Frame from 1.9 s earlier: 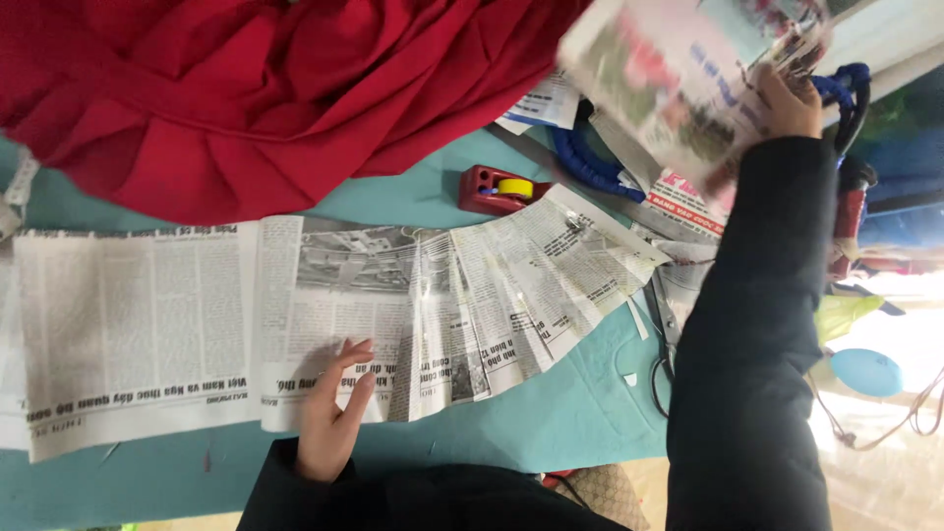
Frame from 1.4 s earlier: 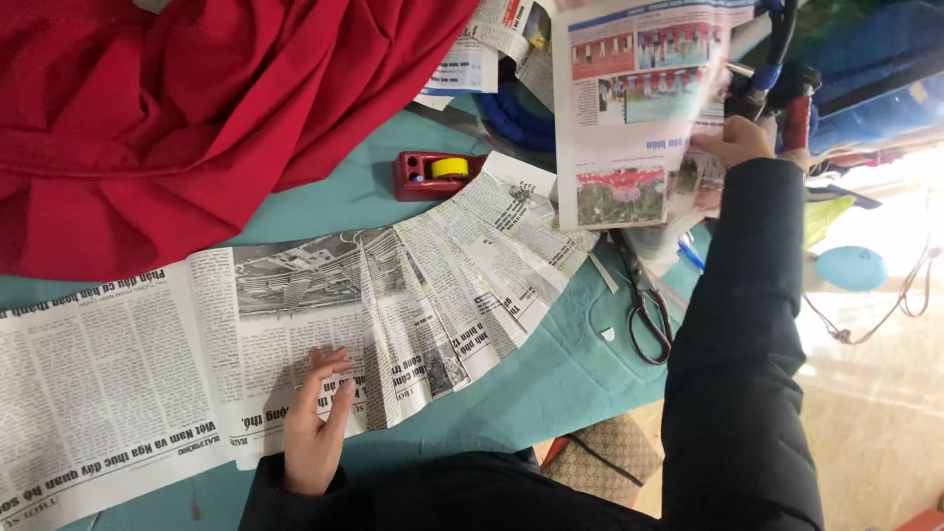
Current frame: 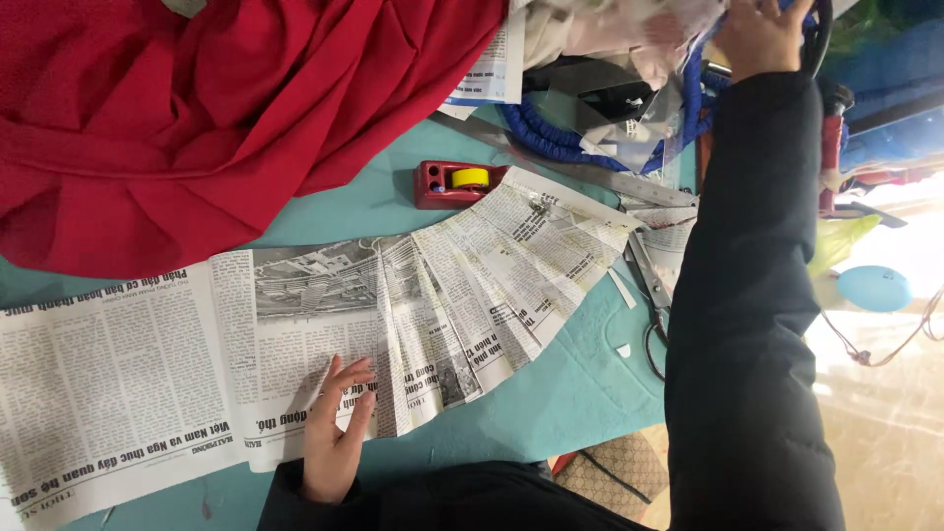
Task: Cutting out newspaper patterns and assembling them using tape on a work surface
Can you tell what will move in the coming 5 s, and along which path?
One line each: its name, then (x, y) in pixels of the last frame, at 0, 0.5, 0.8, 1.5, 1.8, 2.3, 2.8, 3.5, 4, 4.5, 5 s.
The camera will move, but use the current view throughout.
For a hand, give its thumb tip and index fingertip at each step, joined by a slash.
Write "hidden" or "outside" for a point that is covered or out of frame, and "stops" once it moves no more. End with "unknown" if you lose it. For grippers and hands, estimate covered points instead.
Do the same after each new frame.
crumpled newspaper offcut: (664, 236) (672, 227) (819, 237) (437, 428) (423, 416) (423, 406) (419, 404) (412, 400) (419, 404) (414, 433) outside
thin newspaper trimmings: hidden hidden (715, 287) (715, 287) (683, 250) (702, 286) (694, 279) (701, 266) (602, 286) (599, 306) outside
left hand: (368, 396)/(374, 381) (387, 408)/(393, 395) (399, 434)/(404, 414) (439, 419)/(446, 383) (424, 413)/(432, 376) (424, 408)/(420, 365) (419, 407)/(417, 367) (411, 407)/(401, 369) (417, 406)/(408, 370) (419, 419)/(410, 392) (335, 483)/(369, 437)

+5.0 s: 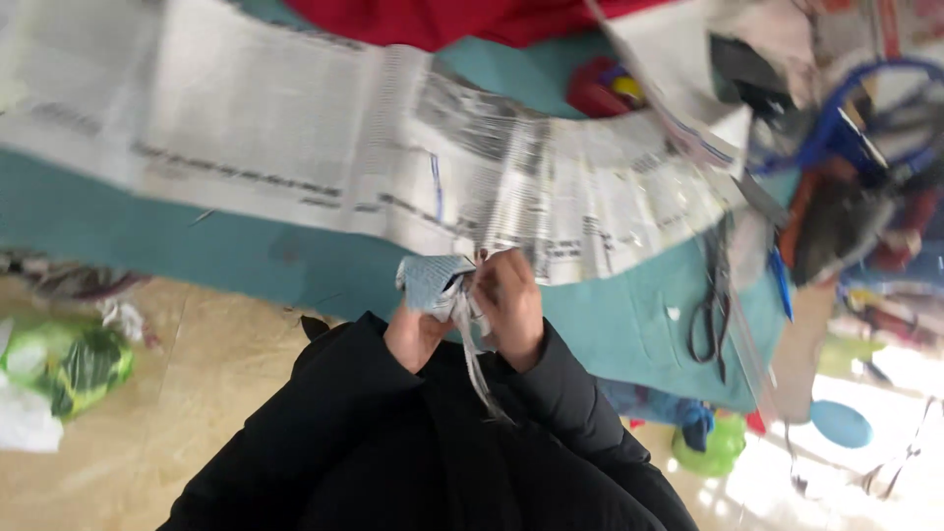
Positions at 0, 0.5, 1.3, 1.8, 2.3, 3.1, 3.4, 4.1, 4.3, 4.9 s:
crumpled newspaper offcut: (435, 283) (252, 325) (52, 310) (79, 302) (77, 320) outside hidden hidden hidden hidden
thin newspaper trimmings: (472, 354) (278, 406) (59, 372) (47, 330) (65, 342) hidden hidden hidden hidden hidden
black-handled scissors: (715, 295) (715, 295) (715, 295) (715, 295) (715, 295) (715, 295) (715, 295) (715, 295) (715, 295) (726, 261)
left hand: (438, 267)/(468, 255) (266, 328)/(241, 289) (75, 291)/(99, 287) (26, 279)/(54, 237) (101, 308)/(114, 294) (53, 293)/(28, 295) (3, 281)/(9, 270) (389, 271)/(393, 253) (438, 271)/(439, 251) (436, 279)/(456, 243)
right hand: (473, 283)/(480, 278) (242, 319)/(226, 285) (9, 349)/outside (25, 310)/(19, 300) (7, 316)/outside (120, 295)/(141, 263) (230, 295)/(256, 268) (637, 328)/(672, 332) (667, 322)/(701, 326) (710, 288)/(735, 274)

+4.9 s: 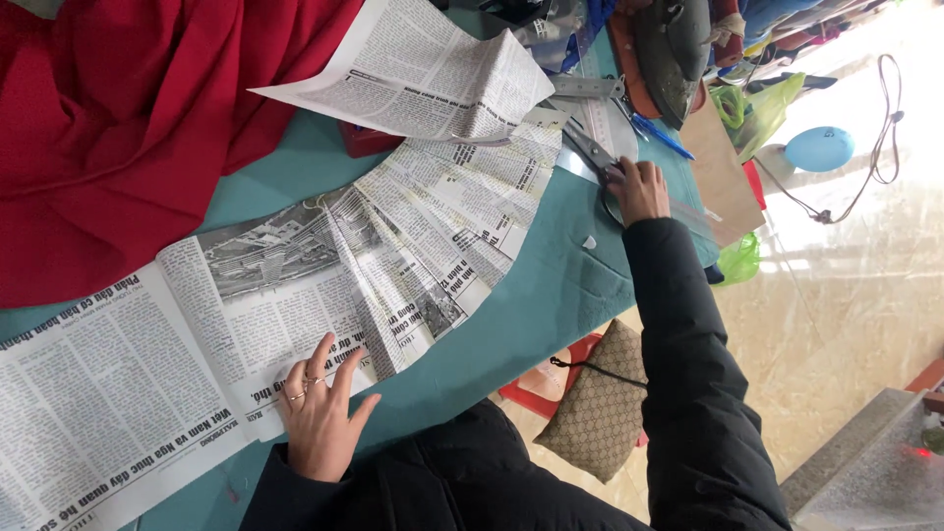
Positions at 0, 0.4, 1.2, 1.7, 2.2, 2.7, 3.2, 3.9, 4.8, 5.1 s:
long pleated newspaper pattern: (214, 339) (214, 339) (214, 339) (214, 339) (214, 339) (214, 339) (214, 339) (238, 355) (381, 302) (364, 312)
black-handled scissors: (602, 159) (591, 100) (596, 116) stops
small white chalk piece: (588, 242) (588, 242) (578, 241) (659, 157) hidden hidden hidden hidden hidden hidden
clear straight ruler: (676, 209) (676, 209) (676, 209) (676, 209) (676, 209) (643, 199) (628, 107) (653, 172) stops
left hand: (374, 394)/(362, 358) (370, 393)/(354, 353) (373, 388)/(362, 345) (375, 389)/(362, 349) (378, 390)/(365, 348) (373, 388)/(364, 351) (377, 404)/(359, 372) outside unknown
right hand: (611, 183)/(620, 157) (606, 126)/(624, 91) (574, 248)/(586, 239) (653, 149)/(654, 158) (628, 150)/(647, 140) (616, 203)/(647, 195) (612, 116)/(638, 85) (593, 184)/(601, 197) (634, 203)/(643, 206) (596, 172)/(630, 164)

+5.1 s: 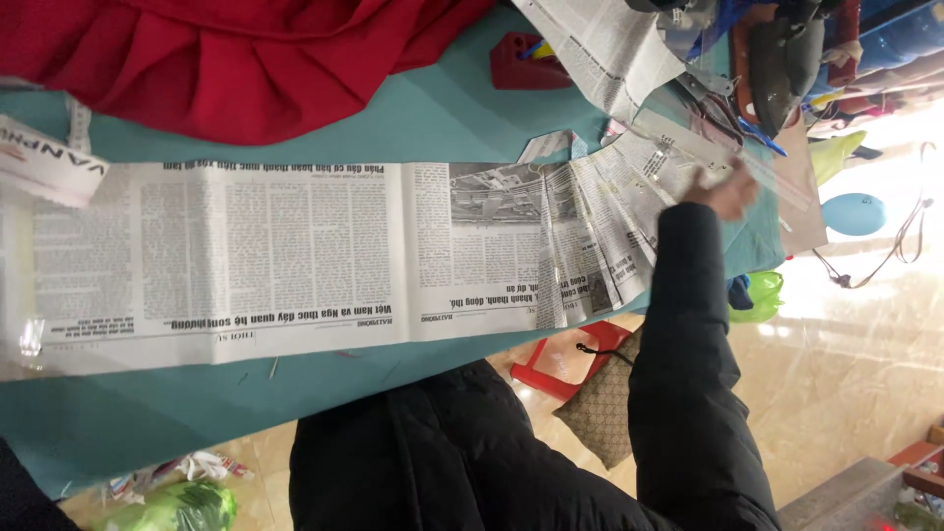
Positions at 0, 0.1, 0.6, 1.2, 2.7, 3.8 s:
small pink and blue newspaper scrap: (561, 145) (561, 145) (571, 142) (326, 342) (148, 465) (202, 507)
curled newspaper strip with large lettering: (47, 165) (47, 165) (47, 165) (47, 165) (55, 268) (192, 508)
right hand: (691, 167)/(727, 164) (612, 150)/(640, 136) (569, 153)/(586, 134) (329, 344)/(329, 325) (141, 125)/(46, 78) (182, 504)/(117, 480)

